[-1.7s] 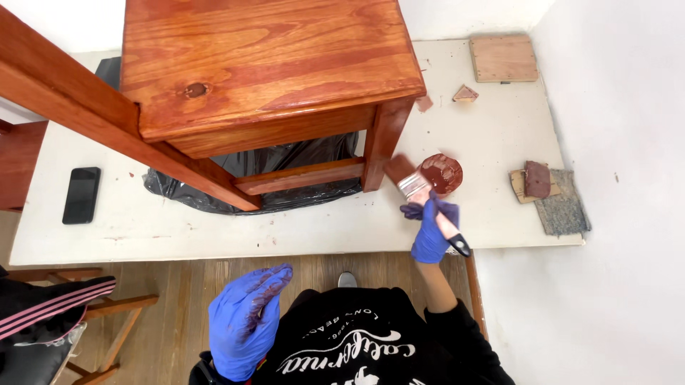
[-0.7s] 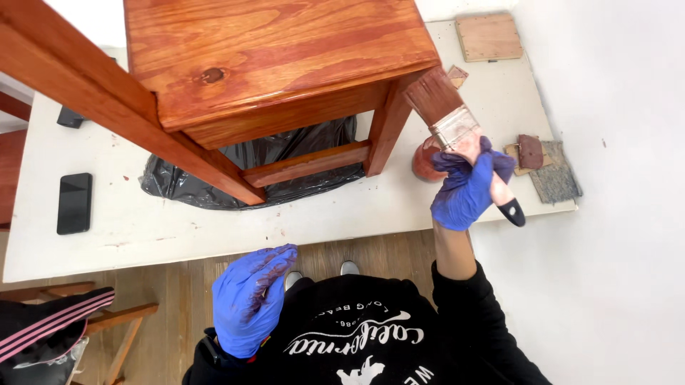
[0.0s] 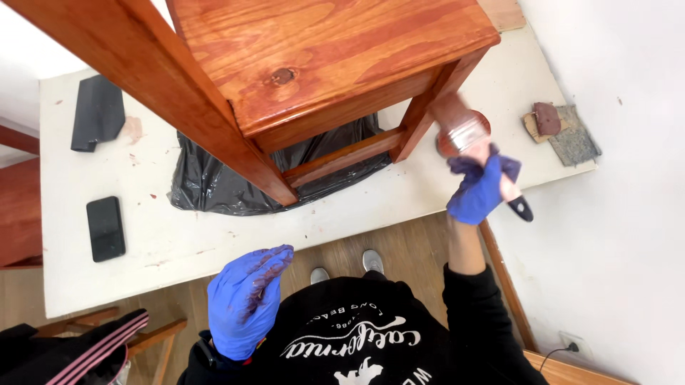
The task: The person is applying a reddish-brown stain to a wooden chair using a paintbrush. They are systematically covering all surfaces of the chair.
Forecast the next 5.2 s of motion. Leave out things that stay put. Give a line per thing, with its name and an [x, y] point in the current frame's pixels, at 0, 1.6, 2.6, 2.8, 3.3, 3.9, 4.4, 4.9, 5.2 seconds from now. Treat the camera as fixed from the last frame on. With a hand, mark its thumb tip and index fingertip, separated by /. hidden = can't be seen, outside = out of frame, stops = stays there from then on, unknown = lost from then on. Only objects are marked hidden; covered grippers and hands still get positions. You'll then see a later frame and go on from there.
paintbrush with black-tipped wooden handle: [478, 153] [445, 207] [511, 120] [510, 85] [454, 45] [461, 41] [414, 14] [390, 10] outside
left hand: [277, 263]/[287, 255] [275, 232]/[288, 220] [447, 124]/[464, 105] [465, 107]/[480, 83] [456, 105]/[473, 86] [410, 114]/[419, 96] [417, 109]/[413, 99] [377, 164]/[375, 150] [379, 154]/[380, 137]
right hand: [486, 150]/[489, 160] [448, 199]/[450, 205] [511, 111]/[508, 122] [517, 73]/[516, 81] [453, 32]/[459, 40] [453, 24]/[455, 39] [413, 5]/[410, 12] [392, 4]/[394, 4] outside

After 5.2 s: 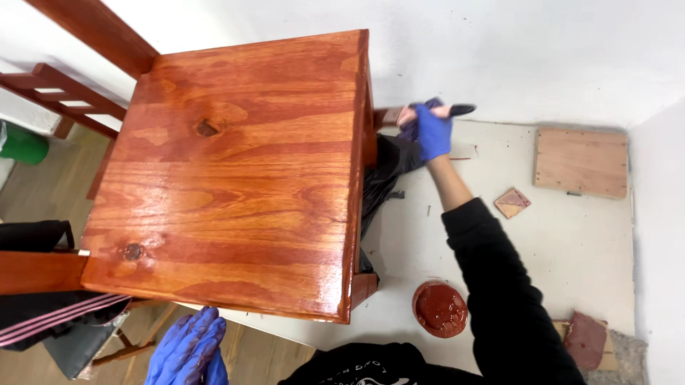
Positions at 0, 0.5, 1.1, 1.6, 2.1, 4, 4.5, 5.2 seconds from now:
paintbrush with black-tipped wooden handle: [417, 114] outside [122, 33] outside [142, 15] [90, 14] [141, 39] [123, 56]
left hand: [210, 343]/[223, 323] [186, 351]/[192, 341] [114, 356]/[122, 337] [147, 304]/[149, 307] [150, 293]/[150, 292] [155, 291]/[156, 274] [121, 304]/[125, 289] [110, 303]/[109, 290]
right hand: [416, 107]/[421, 108] outside [120, 22]/[129, 38] [87, 6]/[94, 22] [135, 16]/[143, 33] [89, 15]/[93, 25] [129, 35]/[135, 47] [114, 54]/[117, 66]

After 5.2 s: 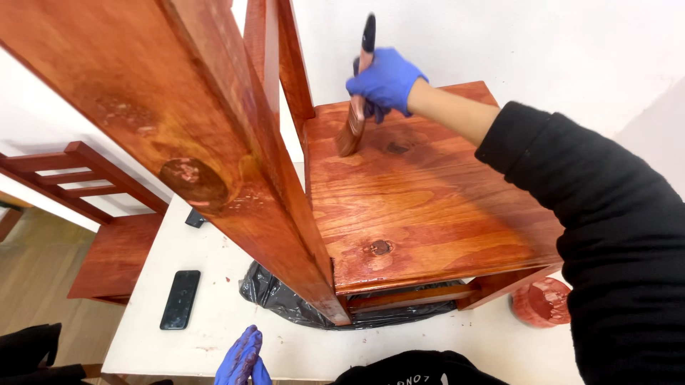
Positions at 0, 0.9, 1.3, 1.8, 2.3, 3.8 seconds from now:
paintbrush with black-tipped wooden handle: [361, 90] [327, 132] [312, 140] [300, 152] [336, 155] [562, 145]
left hand: [257, 353]/[258, 336] [275, 344]/[275, 336] [274, 349]/[274, 344] [257, 365]/[255, 364] [270, 349]/[271, 349] [286, 336]/[291, 333]
right hand: [349, 90]/[354, 97] [324, 119]/[329, 130] [301, 133]/[299, 133] [273, 141]/[298, 153] [330, 146]/[340, 149] [542, 130]/[552, 151]

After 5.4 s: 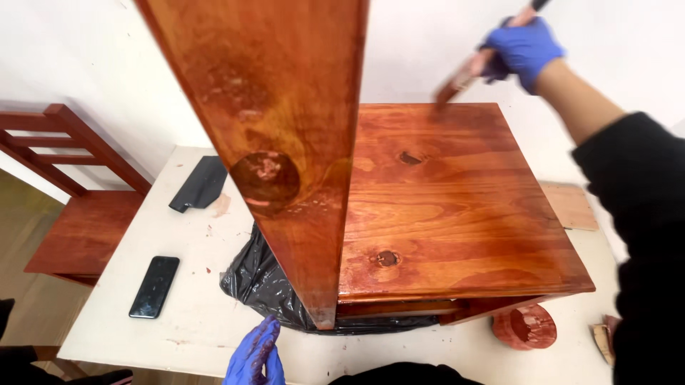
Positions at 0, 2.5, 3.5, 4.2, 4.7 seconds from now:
paintbrush with black-tipped wooden handle: [484, 58] [448, 75] [490, 186] [459, 303] [645, 320]
left hand: [272, 343]/[274, 329] [259, 346]/[261, 323] [262, 366]/[270, 362] [266, 376]/[277, 373] outside
right hand: [483, 44]/[483, 48] [446, 66]/[447, 72] [474, 168]/[471, 195] [444, 268]/[453, 306] [656, 320]/[635, 314]

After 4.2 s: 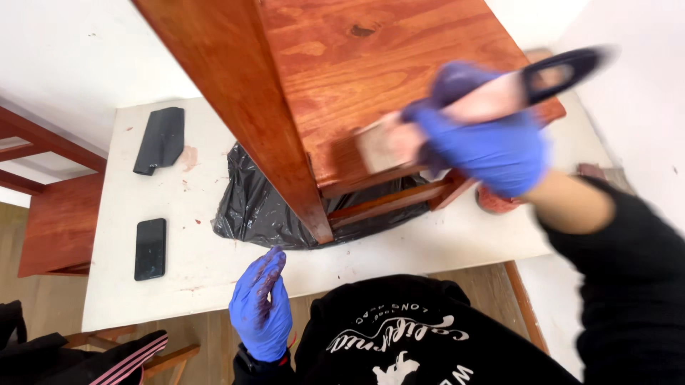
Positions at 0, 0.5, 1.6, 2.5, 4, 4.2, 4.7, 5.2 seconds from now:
paintbrush with black-tipped wooden handle: [433, 126] [616, 127] [425, 222] [399, 243] [467, 217] [359, 253] [497, 222] [421, 171]
left hand: [274, 270]/[282, 263] [284, 283]/[290, 279] [291, 261]/[283, 241] [292, 258]/[287, 240] [300, 266]/[297, 253] [300, 264]/[299, 252] [270, 271]/[264, 263] [277, 273]/[270, 261]
right hand: [412, 96]/[428, 132] [626, 123]/[607, 125] [414, 235]/[415, 234] [394, 258]/[400, 265] [460, 219]/[458, 230] [355, 272]/[356, 273] [488, 218]/[488, 220] [415, 153]/[400, 176]

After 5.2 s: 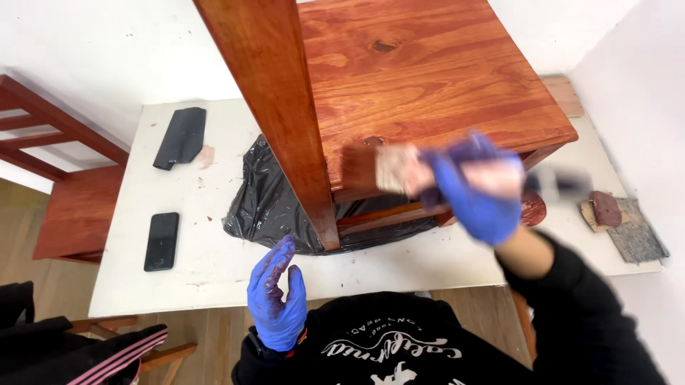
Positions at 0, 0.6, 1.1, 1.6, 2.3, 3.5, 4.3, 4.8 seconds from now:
paintbrush with black-tipped wooden handle: [439, 173] [411, 97] [492, 0] [510, 18] outside [498, 88] [408, 60] [415, 116]
left hand: [290, 265]/[285, 251] [270, 275]/[264, 265] [294, 267]/[290, 249] [285, 246]/[284, 230] [289, 249]/[281, 224] [333, 243]/[335, 234] [301, 282]/[302, 276] [319, 293]/[324, 291]
right hand: [434, 155]/[418, 177] [396, 83]/[417, 96] outside/[483, 2] [506, 2]/[508, 19] outside [489, 79]/[496, 83] [389, 46]/[410, 56] [404, 99]/[424, 116]

